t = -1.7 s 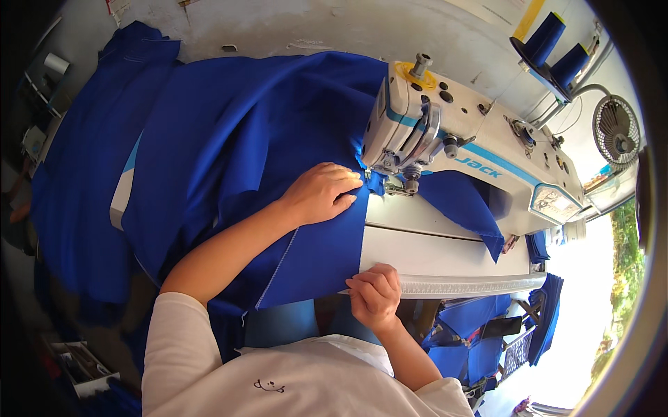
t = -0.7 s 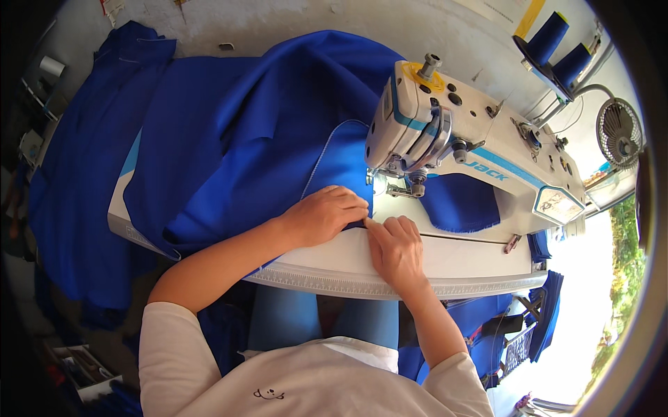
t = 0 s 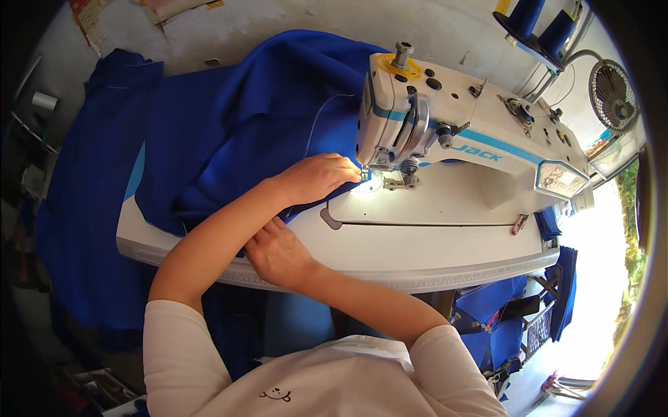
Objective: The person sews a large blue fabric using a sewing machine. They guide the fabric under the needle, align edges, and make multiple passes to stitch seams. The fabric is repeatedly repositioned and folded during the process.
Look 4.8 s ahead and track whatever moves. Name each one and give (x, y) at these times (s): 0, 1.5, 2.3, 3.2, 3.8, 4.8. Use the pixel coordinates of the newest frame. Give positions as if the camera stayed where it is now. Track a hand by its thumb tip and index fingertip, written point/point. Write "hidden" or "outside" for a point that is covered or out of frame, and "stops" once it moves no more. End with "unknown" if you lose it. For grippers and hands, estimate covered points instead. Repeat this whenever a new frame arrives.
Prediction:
large blue fabric garment panel: (256, 136) (266, 180) (248, 184) (240, 254) (268, 255) (262, 231)
small blue fabric strip: hidden (548, 215) (379, 293) (310, 355) (412, 336) (375, 321)
left hand: (349, 180)/(357, 179) (351, 195)/(358, 189) (352, 336)/(346, 331) (284, 373)/(296, 353) (266, 192)/(239, 169) (329, 212)/(339, 197)
right hand: (254, 248)/(246, 231) (565, 203)/(563, 203) (367, 294)/(363, 282) (319, 367)/(314, 364) (424, 327)/(418, 316) (366, 342)/(355, 329)

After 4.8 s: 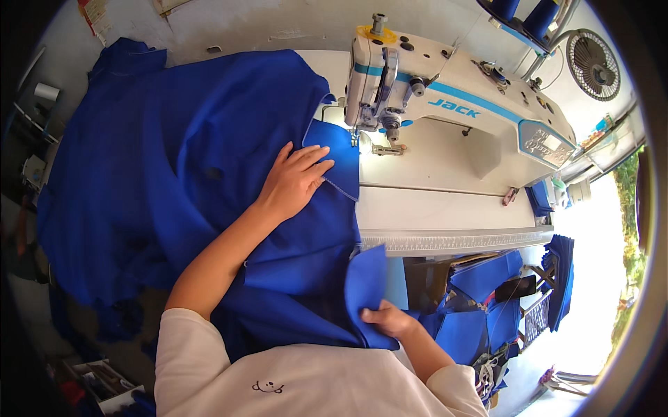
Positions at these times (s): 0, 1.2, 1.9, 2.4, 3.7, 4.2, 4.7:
large blue fabric garment panel: (256, 193) (238, 180) (244, 183) (242, 184) (242, 185) (236, 172) (232, 178)
small blue fabric strip: (367, 292) (331, 252) (323, 257) (322, 263) (321, 261) (323, 243) (320, 255)
left hand: (320, 178)/(329, 163) (315, 144)/(319, 151) (343, 199)/(347, 188) (345, 187)/(345, 179) (343, 193)/(349, 181) (321, 171)/(323, 171) (342, 190)/(348, 180)
right hand: (359, 312)/(348, 301) (346, 222)/(350, 195) (313, 340)/(301, 297) (346, 249)/(334, 223) (356, 251)/(337, 225) stops

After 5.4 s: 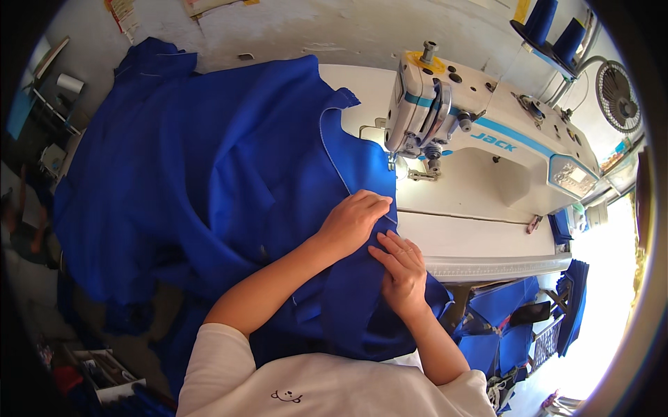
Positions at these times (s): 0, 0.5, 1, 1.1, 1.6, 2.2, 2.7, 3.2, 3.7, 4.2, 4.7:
large blue fabric garment panel: (261, 203) (277, 199) (278, 193) (277, 191) (275, 186) (271, 185) (270, 186) (276, 187) (273, 187) (279, 195) (282, 193)
small blue fabric strip: (353, 284) (357, 264) (362, 268) (361, 266) (352, 262) (340, 261) (352, 262) (370, 252) (366, 242) (359, 232) (354, 237)
left hand: (376, 214)/(387, 205) (375, 183)/(382, 179) (371, 187)/(382, 187) (372, 188)/(382, 187) (374, 205)/(388, 194) (378, 183)/(378, 180) (384, 170)/(376, 164) (379, 166)/(374, 161) (378, 167)/(375, 164) (339, 231)/(332, 203) (359, 224)/(358, 217)
right hand: (390, 265)/(374, 248) (386, 227)/(378, 217) (394, 225)/(387, 218) (394, 225)/(387, 219) (387, 219)/(380, 212) (392, 210)/(395, 185) (387, 210)/(388, 193) (389, 211)/(386, 191) (385, 214)/(382, 192) (373, 244)/(377, 202) (363, 241)/(374, 207)

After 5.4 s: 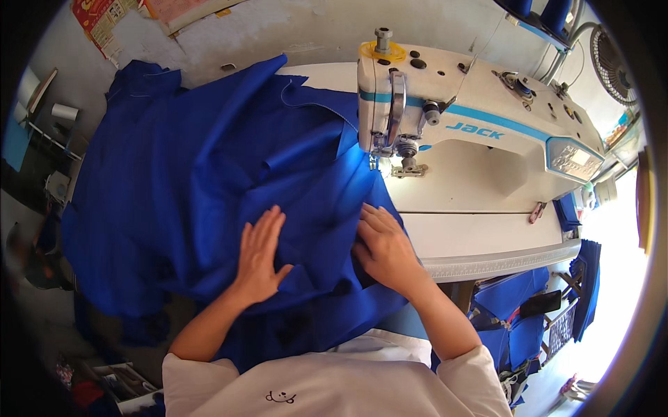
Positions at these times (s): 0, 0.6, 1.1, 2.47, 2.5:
small blue fabric strip: (332, 224) (335, 226) (343, 248) (347, 222) (347, 221)
left hand: (289, 263)/(281, 214) (253, 145)/(248, 121) (393, 215)/(391, 193) (359, 235)/(359, 229) (357, 235)/(358, 228)
right hand: (356, 242)/(353, 220) (408, 356)/(406, 359) (376, 267)/(376, 241) (366, 250)/(370, 244) (365, 249)/(369, 243)

